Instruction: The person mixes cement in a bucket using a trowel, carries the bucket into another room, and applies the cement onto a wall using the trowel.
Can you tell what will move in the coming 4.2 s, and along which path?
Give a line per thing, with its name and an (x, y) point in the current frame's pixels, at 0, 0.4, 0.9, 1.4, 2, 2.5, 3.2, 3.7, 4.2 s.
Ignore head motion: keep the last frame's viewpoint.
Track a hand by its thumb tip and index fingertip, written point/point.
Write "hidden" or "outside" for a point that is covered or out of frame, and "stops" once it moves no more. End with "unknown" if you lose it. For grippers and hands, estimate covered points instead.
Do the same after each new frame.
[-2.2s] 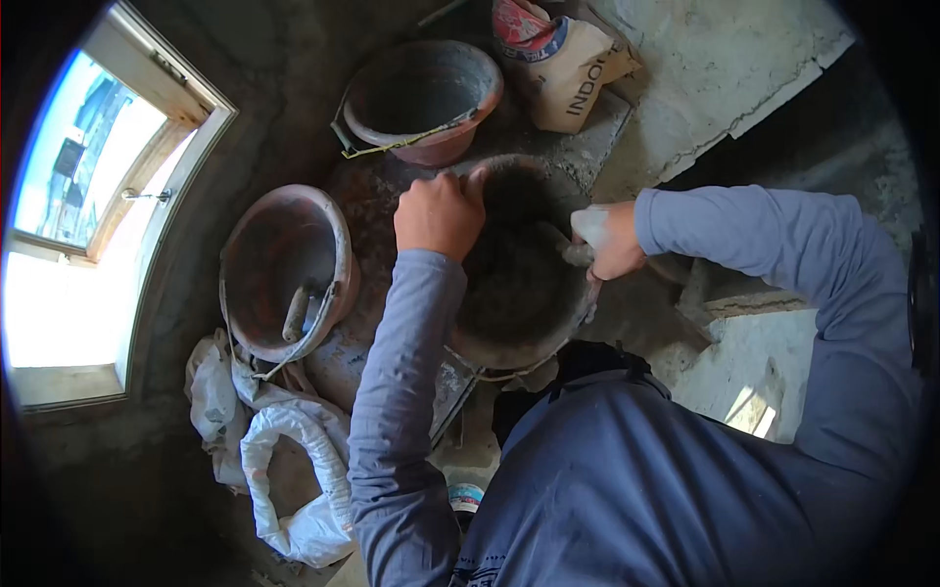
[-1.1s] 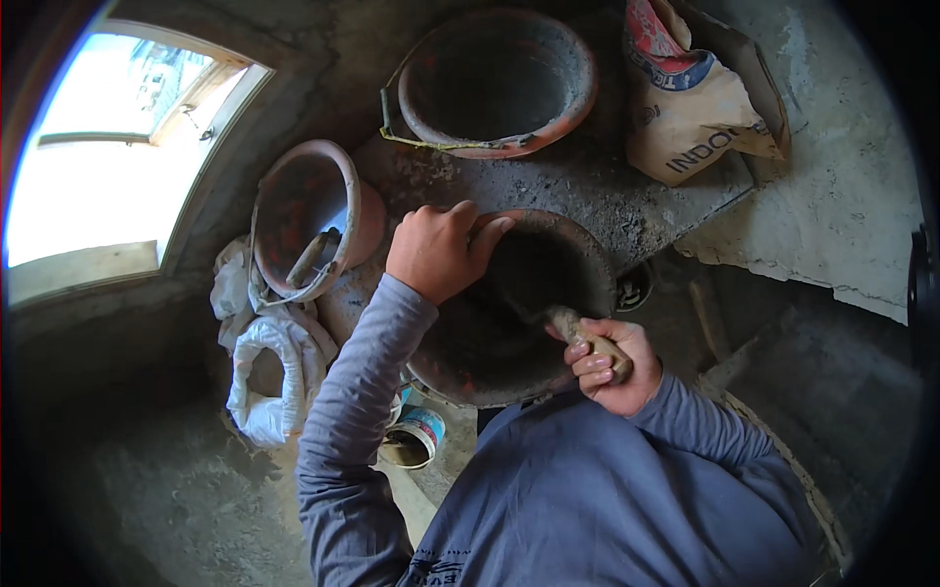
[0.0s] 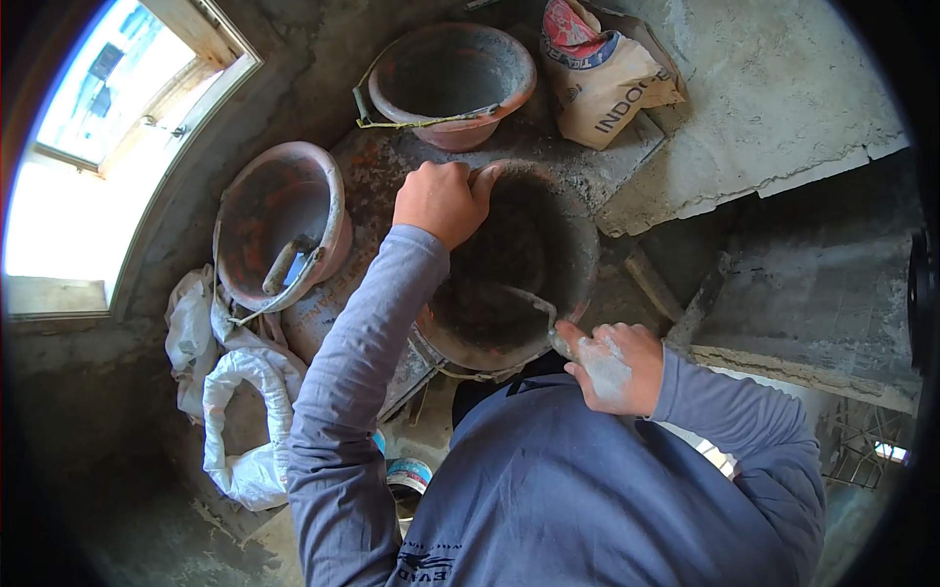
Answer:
red plastic bucket of cement: (507, 269) (505, 265) (517, 265) (532, 285) (547, 259) (554, 249) (516, 257) (509, 275) (503, 270)
wooden-handled cement trowel: (540, 305) (547, 235) (549, 224) (581, 292) (560, 313) (559, 296) (581, 235) (550, 297) (539, 241)
left hand: (496, 172)/(461, 190) (493, 168)/(457, 188) (499, 167)/(464, 187) (578, 195)/(537, 200) (543, 191)/(508, 203) (532, 194)/(502, 202) (497, 174)/(461, 196) (491, 177)/(462, 200) (479, 175)/(450, 198)
right hand: (577, 363)/(574, 333) (577, 261)/(574, 242) (577, 268)/(578, 250) (594, 320)/(606, 311) (580, 332)/(578, 333) (578, 292)/(564, 302) (620, 288)/(601, 257) (603, 357)/(591, 327) (568, 266)/(570, 252)

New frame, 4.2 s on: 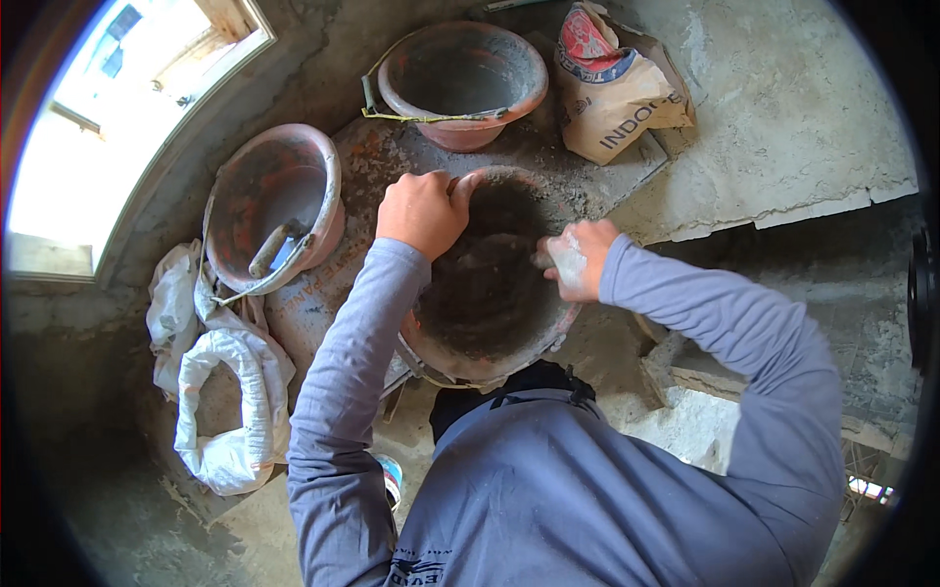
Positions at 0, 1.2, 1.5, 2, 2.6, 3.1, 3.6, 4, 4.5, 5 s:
red plastic bucket of cement: (491, 276) (491, 287) (491, 289) (513, 287) (500, 292) (501, 293) (501, 296) (502, 300) (502, 303) (481, 297)
wooden-handled cement trowel: (529, 249) (524, 294) (533, 247) (543, 308) (504, 321) (516, 312) (547, 255) (518, 344) (569, 257) (490, 307)
left hand: (476, 178)/(444, 198) (458, 199)/(433, 217) (460, 199)/(436, 217) (494, 201)/(466, 220) (454, 205)/(431, 233) (447, 210)/(427, 236) (460, 209)/(436, 235) (464, 214)/(439, 240) (472, 212)/(445, 237) (416, 220)/(405, 243)
right hand: (556, 278)/(559, 264) (545, 328)/(549, 312) (567, 299)/(569, 273) (546, 337)/(563, 313) (514, 378)/(509, 346) (533, 355)/(536, 336) (558, 297)/(560, 282) (536, 405)/(535, 370) (585, 313)/(588, 298) (500, 360)/(504, 338)

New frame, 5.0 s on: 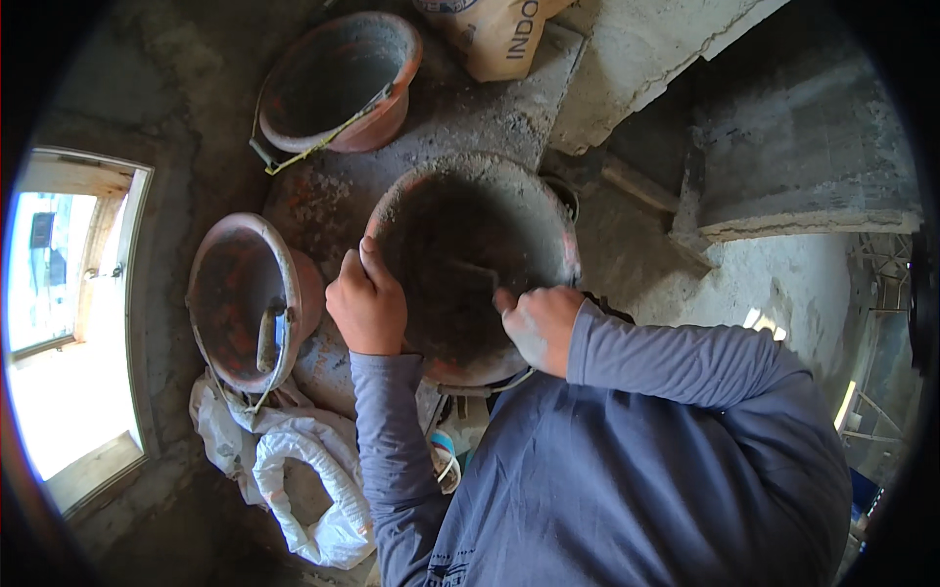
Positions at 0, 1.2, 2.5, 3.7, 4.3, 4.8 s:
red plastic bucket of cement: (473, 271) (440, 268) (433, 250) (418, 255) (415, 262) (417, 263)
wooden-handled cement trowel: (489, 274) (483, 208) (454, 193) (443, 242) (479, 248) (434, 212)
left hand: (369, 238)/(375, 262) (369, 374)/(399, 354) (344, 212)/(333, 247) (333, 193)/(310, 230) (321, 205)/(306, 249) (332, 195)/(312, 238)
right hand: (524, 319)/(518, 296) (544, 220)/(540, 195) (497, 206)/(476, 180) (486, 255)/(473, 232) (544, 271)/(533, 239) (488, 224)/(484, 199)

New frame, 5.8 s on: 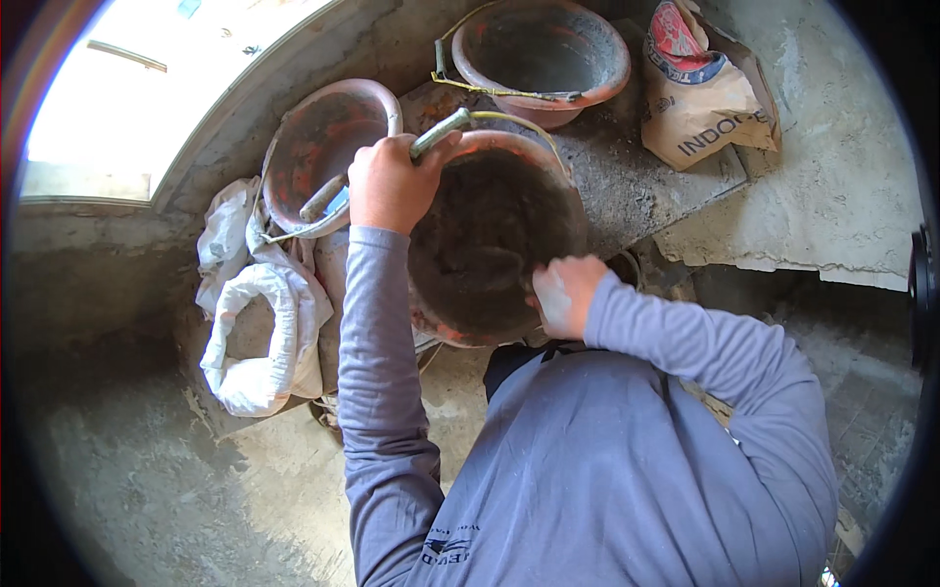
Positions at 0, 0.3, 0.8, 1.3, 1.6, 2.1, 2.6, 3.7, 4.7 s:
red plastic bucket of cement: (492, 238) (492, 240) (492, 229) (485, 232) (481, 231) (497, 229) (491, 234) (460, 257) (466, 259)
wooden-handled cement trowel: (517, 270) (524, 229) (495, 263) (510, 272) (496, 164) (487, 264) (525, 246) (548, 259) (542, 289)
left hand: (457, 137)/(418, 155) (474, 136)/(431, 157) (441, 132)/(403, 157) (435, 137)/(398, 162) (436, 139)/(401, 162) (446, 132)/(408, 158) (432, 138)/(394, 168) (360, 228)/(364, 248) (354, 238)/(358, 265)
right hand: (546, 297)/(559, 287) (554, 254)/(569, 240) (536, 317)/(534, 293) (546, 289)/(556, 272) (538, 214)/(546, 193) (514, 319)/(520, 308) (572, 296)/(566, 262) (574, 318)/(580, 284) (565, 320)/(567, 295)

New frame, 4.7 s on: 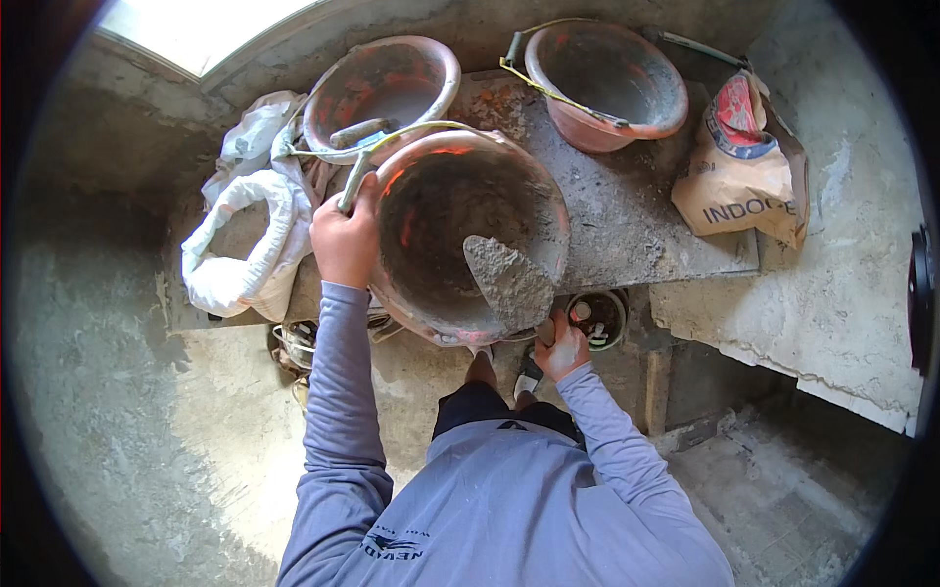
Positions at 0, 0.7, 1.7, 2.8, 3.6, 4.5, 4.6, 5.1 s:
red plastic bucket of cement: (467, 238) (465, 226) (458, 226) (464, 242) (470, 249) (496, 251) (500, 249) (514, 247)
wooden-handled cement trowel: (526, 301) (640, 346) (605, 349) (498, 316) (497, 257) (555, 229) (570, 212) (539, 239)
left hand: (372, 177)/(364, 206) (380, 161)/(362, 191) (366, 166)/(353, 194) (375, 202)/(394, 205) (395, 200)/(403, 205) (457, 168)/(433, 174) (470, 160)/(443, 167) (514, 151)/(485, 148)
right hand: (537, 338)/(548, 315) (611, 400)/(623, 374) (607, 397)/(608, 400) (519, 380)/(539, 355) (497, 318)/(509, 290) (582, 293)/(590, 263) (597, 287)/(603, 254) (536, 312)/(553, 279)

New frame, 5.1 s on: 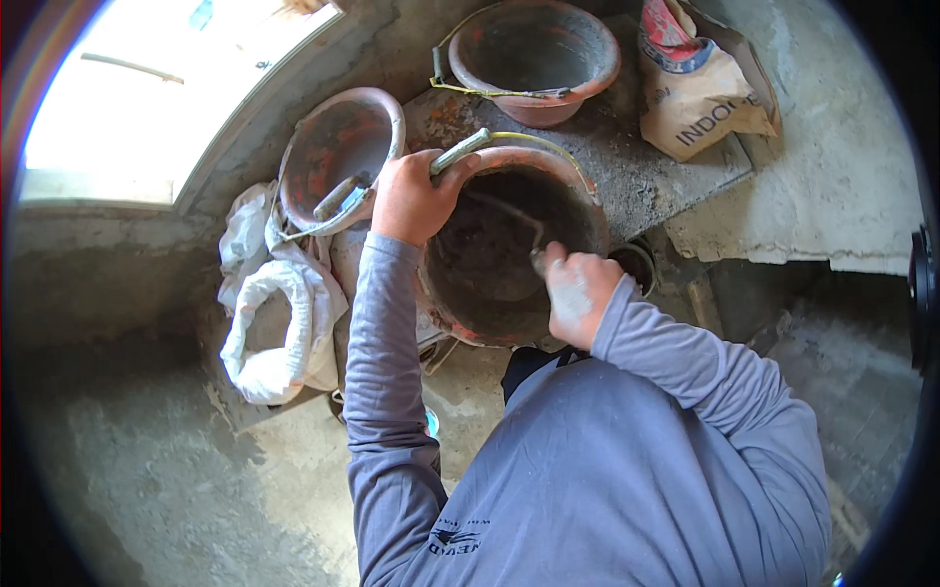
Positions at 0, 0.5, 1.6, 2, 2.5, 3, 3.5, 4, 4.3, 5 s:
red plastic bucket of cement: (513, 247) (506, 242) (515, 241) (528, 238) (526, 234) (504, 213) (518, 229) (524, 234) (525, 235) (535, 231)
wooden-handled cement trowel: (535, 227) (541, 267) (576, 279) (554, 245) (602, 243) (590, 208) (559, 245) (534, 233) (529, 232) (561, 293)
left hand: (475, 162)/(451, 168) (475, 150)/(447, 159) (503, 144)/(471, 145) (512, 140)/(470, 147) (496, 135)/(475, 146) (398, 194)/(409, 213) (488, 144)/(470, 151) (495, 156)/(473, 167) (500, 152)/(472, 166) (510, 145)/(488, 157)
right hand: (558, 295)/(562, 259) (576, 316)/(572, 284) (604, 343)/(607, 305) (555, 281)/(573, 269) (612, 305)/(633, 287) (610, 271)/(633, 264) (561, 286)/(565, 278) (558, 293)/(557, 271) (578, 291)/(564, 269) (572, 332)/(582, 317)

